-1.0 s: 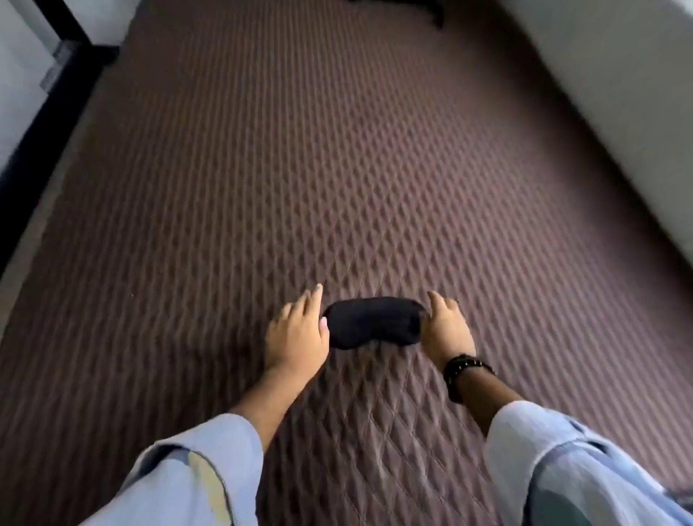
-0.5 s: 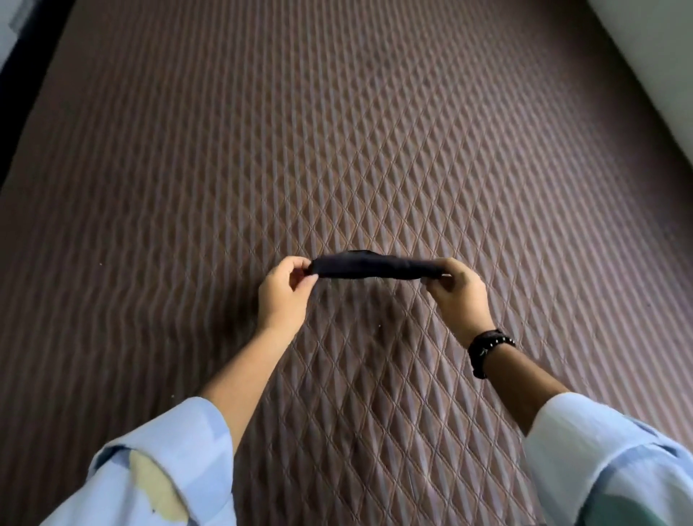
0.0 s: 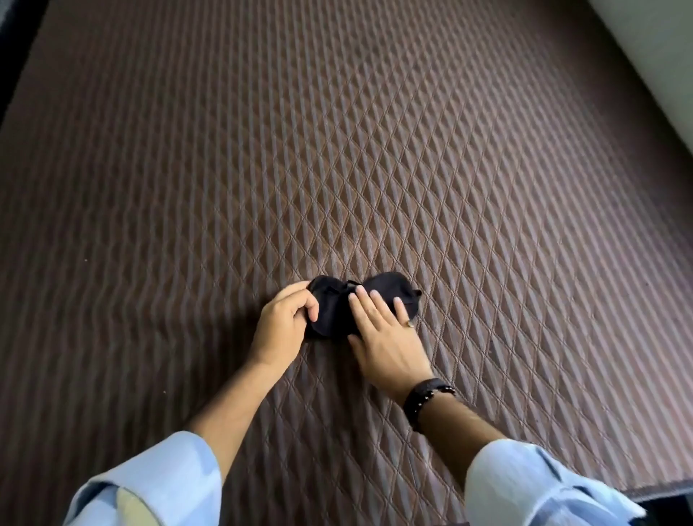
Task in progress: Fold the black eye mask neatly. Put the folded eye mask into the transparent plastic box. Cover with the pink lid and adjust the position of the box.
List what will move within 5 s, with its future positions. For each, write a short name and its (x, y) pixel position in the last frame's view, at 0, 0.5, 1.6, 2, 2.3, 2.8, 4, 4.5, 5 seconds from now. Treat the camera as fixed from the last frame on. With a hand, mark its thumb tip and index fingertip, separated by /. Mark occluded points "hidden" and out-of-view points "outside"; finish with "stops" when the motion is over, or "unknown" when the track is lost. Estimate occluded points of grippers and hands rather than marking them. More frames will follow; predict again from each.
black eye mask: (360, 300) (355, 302) (384, 302) (420, 298) outside hidden hidden hidden hidden
left hand: (293, 316)/(306, 321) (301, 296)/(292, 288) (357, 307)/(364, 288) (416, 314)/(410, 292) outside unknown
right hand: (356, 334)/(354, 295) (349, 341)/(355, 311) (405, 302)/(407, 301) (458, 324)/(455, 325) outside unknown

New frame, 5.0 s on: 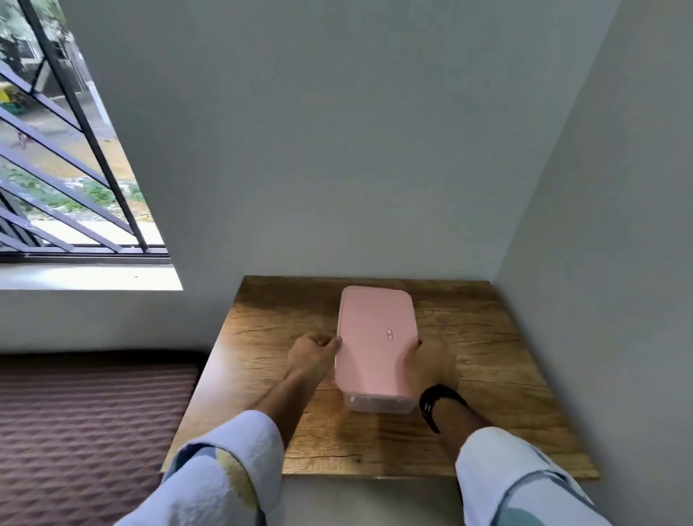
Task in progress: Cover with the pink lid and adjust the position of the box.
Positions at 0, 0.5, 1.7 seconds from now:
left hand: (337, 337)/(338, 341) (342, 342)/(344, 338) (347, 311)/(350, 291)
right hand: (419, 340)/(413, 347) (419, 340)/(410, 344) (409, 312)/(412, 297)

